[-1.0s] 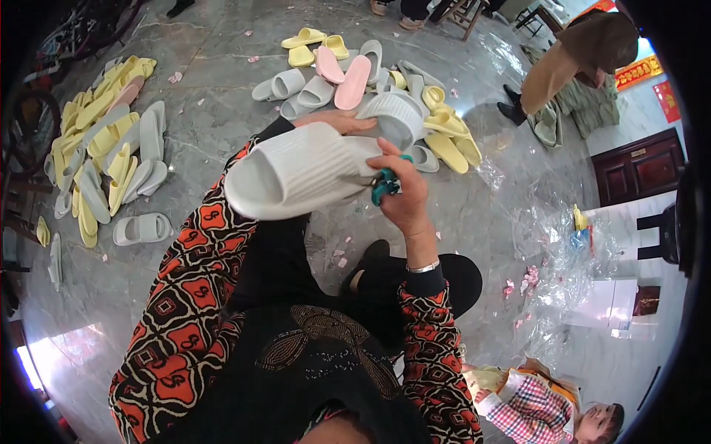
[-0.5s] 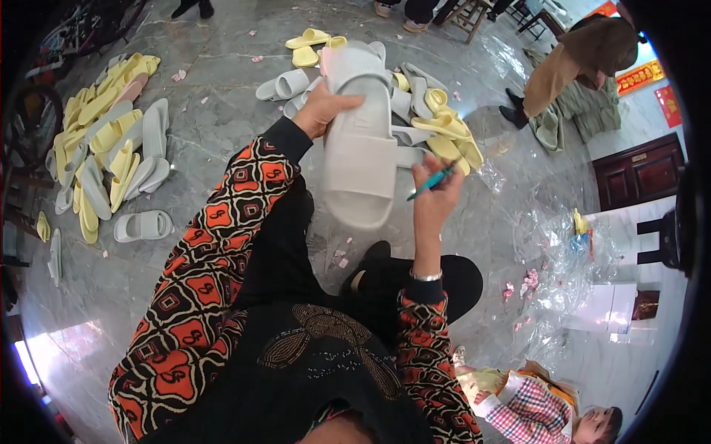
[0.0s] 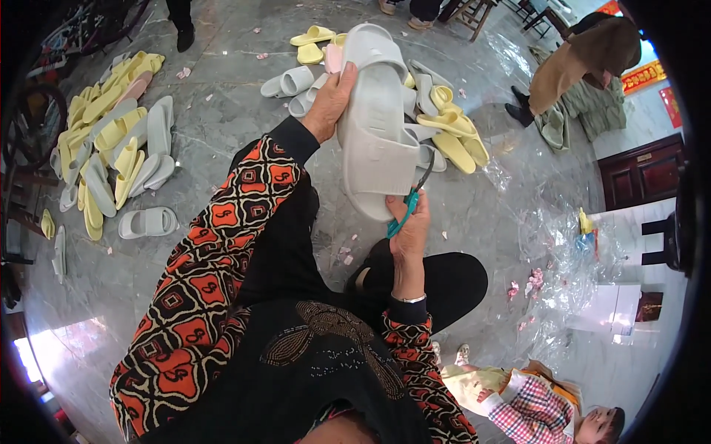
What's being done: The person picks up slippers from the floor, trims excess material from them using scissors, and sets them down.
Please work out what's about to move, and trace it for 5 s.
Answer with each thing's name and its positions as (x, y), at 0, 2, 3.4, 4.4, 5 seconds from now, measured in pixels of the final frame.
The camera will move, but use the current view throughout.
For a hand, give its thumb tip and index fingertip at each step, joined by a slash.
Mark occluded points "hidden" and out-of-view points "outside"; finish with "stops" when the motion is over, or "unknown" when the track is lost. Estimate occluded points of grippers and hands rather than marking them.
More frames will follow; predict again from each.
teal-handled scissors: (412, 200) (459, 186) (392, 204) (313, 177) (335, 169)
nested pair of gray slippers: (375, 124) (120, 85) hidden hidden hidden
light gray slipper: (295, 80) (295, 80) (302, 97) (288, 143) (265, 149)
light gray slipper: (310, 97) (310, 97) (326, 118) (329, 161) (319, 175)
left hand: (361, 73)/(363, 75) (131, 85)/(133, 84) (298, 137)/(298, 136) (292, 170)/(291, 162) (268, 175)/(267, 166)
right hand: (392, 194)/(406, 184) (453, 174)/(452, 175) (381, 203)/(393, 196) (324, 163)/(298, 180) (324, 168)/(338, 169)

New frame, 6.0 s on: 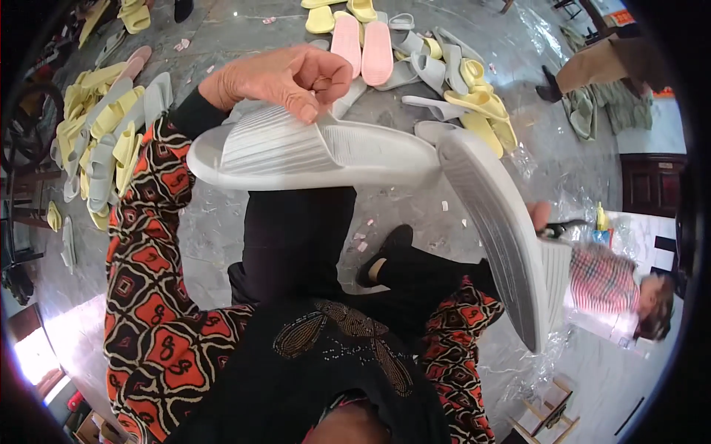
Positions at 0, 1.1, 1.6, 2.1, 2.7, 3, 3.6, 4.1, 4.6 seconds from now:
teal-handled scissors: (553, 230) (432, 253) (399, 172) (400, 173) (478, 181) (449, 119) (466, 130) (513, 174) (479, 158)
light gray slipper: (314, 153) (330, 202) (330, 171) (345, 158) (440, 185) (412, 99) (113, 116) hidden hidden
light gray slipper: (502, 233) (407, 300) (373, 240) (363, 239) (460, 146) (450, 69) (143, 80) hidden hidden
left hand: (318, 125)/(327, 101) (265, 168)/(343, 127) (273, 167)/(357, 121) (253, 93)/(263, 101) (216, 176)/(206, 152) (344, 102)/(351, 62) (152, 119)/(148, 109) (251, 255)/(250, 261) (264, 249)/(262, 254)
right hand: (540, 241)/(508, 212) (433, 290)/(421, 238) (373, 207)/(369, 158) (374, 192)/(382, 140) (469, 167)/(460, 162) (452, 90)/(440, 86) (466, 112)/(460, 118) (514, 159)/(508, 165) (476, 147)/(473, 152)

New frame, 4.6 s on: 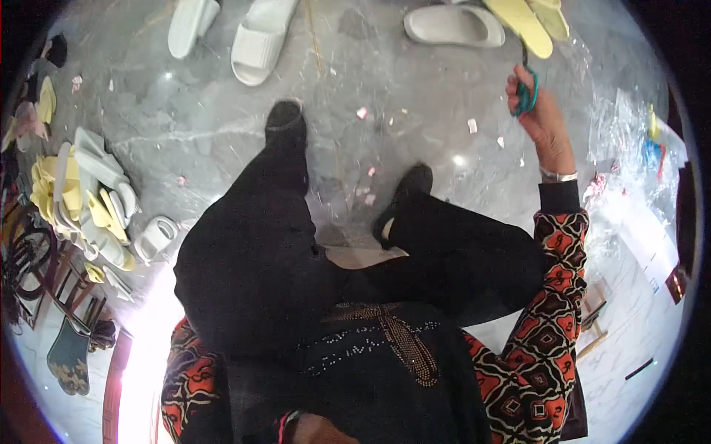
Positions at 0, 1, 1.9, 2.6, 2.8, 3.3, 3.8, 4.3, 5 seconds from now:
teal-handled scissors: (526, 87) (554, 148) (495, 53) (558, 45) (562, 35) (583, 15) (557, 23) (365, 31) (364, 33)
pink slipper: outside outside outside outside outside outside (400, 49) (400, 49) outside
left hand: (275, 217)/(275, 221) (275, 158)/(275, 156) (247, 83)/(242, 83) outside unknown
right hand: (521, 70)/(516, 74) (554, 140)/(558, 114) (471, 49)/(472, 30) (580, 44)/(527, 21) (610, 33)/outside unknown

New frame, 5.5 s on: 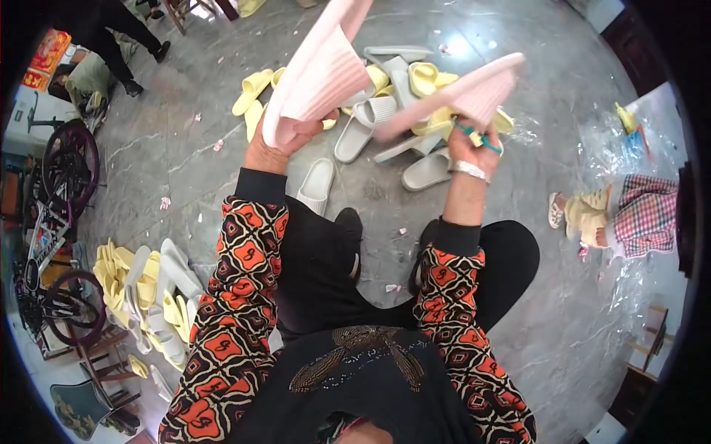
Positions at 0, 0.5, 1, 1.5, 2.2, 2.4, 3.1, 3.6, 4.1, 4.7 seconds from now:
teal-handled scissors: (480, 139) (496, 120) (502, 130) (485, 137) (551, 113) (533, 119) (527, 150) (475, 148) (440, 173) (408, 173)
pink slipper: (319, 69) (358, 68) (391, 138) (390, 175) (373, 185) (360, 185) (177, 172) (141, 243) stops
pink slipper: (458, 97) (495, 76) (481, 102) (442, 123) (465, 132) (449, 133) (184, 161) (145, 231) stops
light gray slipper: (275, 171) (275, 171) (275, 171) (275, 171) (275, 171) (275, 171) (275, 171) (273, 175) (282, 158) (331, 37)
light gray slipper: (315, 185) (315, 185) (315, 185) (315, 185) (315, 185) (315, 185) (315, 185) (315, 185) (315, 185) (363, 99)
left hand: (293, 84)/(326, 76) (327, 90)/(350, 86) (397, 146)/(415, 120) (401, 147)/(421, 124) (371, 125)/(398, 119) (368, 124)/(399, 115) (186, 398)/(189, 387) (264, 195)/(269, 204) (273, 174)/(278, 176) (297, 62)/(308, 64)
right hand: (488, 121)/(485, 109) (513, 106)/(506, 90) (506, 104)/(503, 97) (481, 116)/(480, 114) (528, 100)/(529, 84) (510, 110)/(516, 92) (528, 130)/(522, 135) (464, 130)/(464, 133) (433, 158)/(431, 157) (437, 154)/(387, 163)

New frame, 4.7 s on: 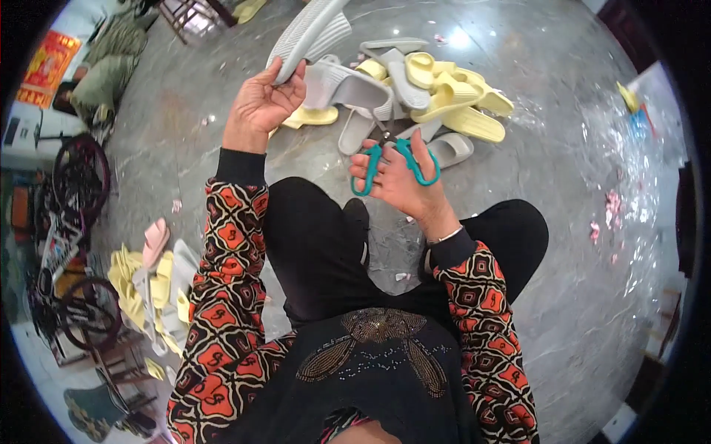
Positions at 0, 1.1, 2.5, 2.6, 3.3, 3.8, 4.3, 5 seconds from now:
teal-handled scissors: (392, 153) (459, 138) (525, 77) (543, 69) (493, 39) (495, 83) (528, 98) (507, 121)
light gray slipper: (309, 33) (279, 57) (289, 40) (313, 36) (398, 63) (399, 64) (141, 223) (166, 257)
light gray slipper: (347, 89) (380, 157) (447, 21) (443, 25) (423, 46) (439, 63) (147, 212) (176, 254)
left hand: (278, 59)/(290, 60) (288, 63)/(277, 57) (269, 88)/(271, 82) (284, 87)/(285, 82) (362, 118)/(355, 125) (345, 108)/(343, 116) (160, 248)/(160, 249) (274, 141)/(260, 131)
right hand: (420, 132)/(371, 145) (455, 122)/(456, 129) (510, 62)/(520, 64) (520, 51)/(541, 48) (458, 67)/outside (460, 79)/(483, 39) (508, 102)/(520, 80) (491, 132)/(502, 104)

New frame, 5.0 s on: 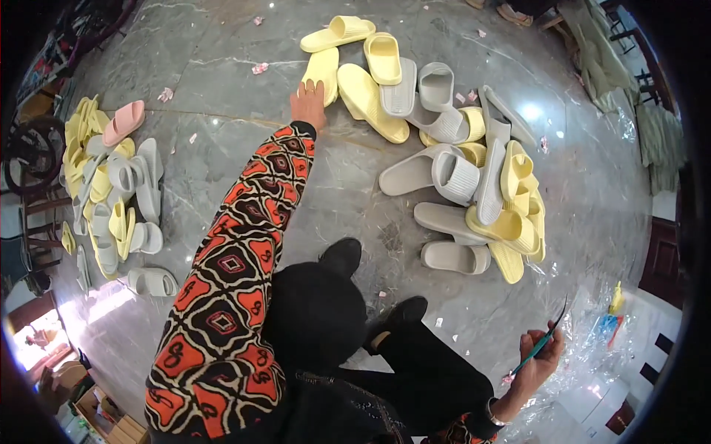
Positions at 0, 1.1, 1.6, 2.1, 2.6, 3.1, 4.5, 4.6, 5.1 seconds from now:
teal-handled scissors: (542, 341) (455, 329) (452, 340) (460, 341) (469, 333) (510, 259) (413, 248) (413, 252) (413, 245)
yellow slipper: (320, 75) (481, 403) (488, 431) (487, 426) (486, 422) (500, 259) (570, 425) (574, 431) (599, 413)
yellow slipper: (372, 103) (456, 249) (434, 270) (431, 270) (428, 270) (441, 269) (390, 254) stops
left hand: (325, 107)/(319, 86) (474, 246)/(473, 233) (485, 285)/(486, 272) unknown
right hand: (526, 336)/(551, 322) (483, 328)/(438, 315) (482, 334)/(427, 335) (485, 331)/(435, 339) (497, 324)/(461, 318) (507, 248)/(515, 254) (404, 254)/(422, 246) (403, 254)/(422, 250) (402, 245)/(419, 249)

